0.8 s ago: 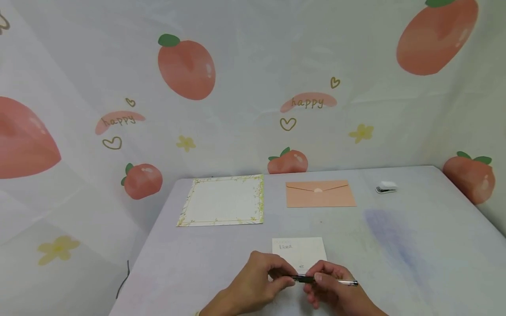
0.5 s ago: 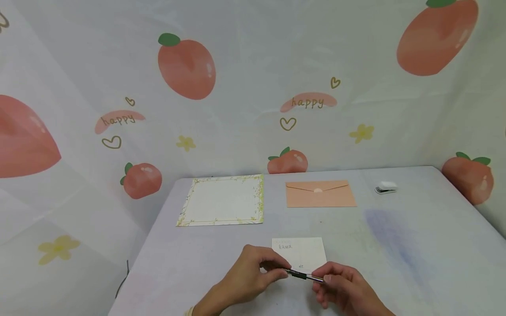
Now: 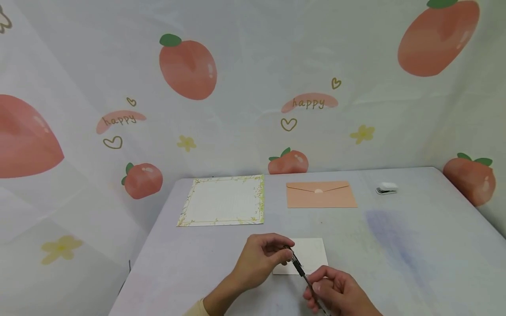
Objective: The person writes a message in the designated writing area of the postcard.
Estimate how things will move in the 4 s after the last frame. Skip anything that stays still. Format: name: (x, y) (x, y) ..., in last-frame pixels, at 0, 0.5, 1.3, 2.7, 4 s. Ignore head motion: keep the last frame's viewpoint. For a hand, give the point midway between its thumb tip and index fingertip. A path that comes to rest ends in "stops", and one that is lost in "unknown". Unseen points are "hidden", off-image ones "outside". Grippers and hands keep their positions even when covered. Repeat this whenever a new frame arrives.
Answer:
black and clear gel pen: (307, 280) (305, 282) (307, 283) (336, 260) (337, 255)
left hand: (293, 253) (303, 248) (305, 253) (258, 255) (250, 259)
right hand: (310, 285) (305, 286) (306, 288) (335, 264) (339, 261)

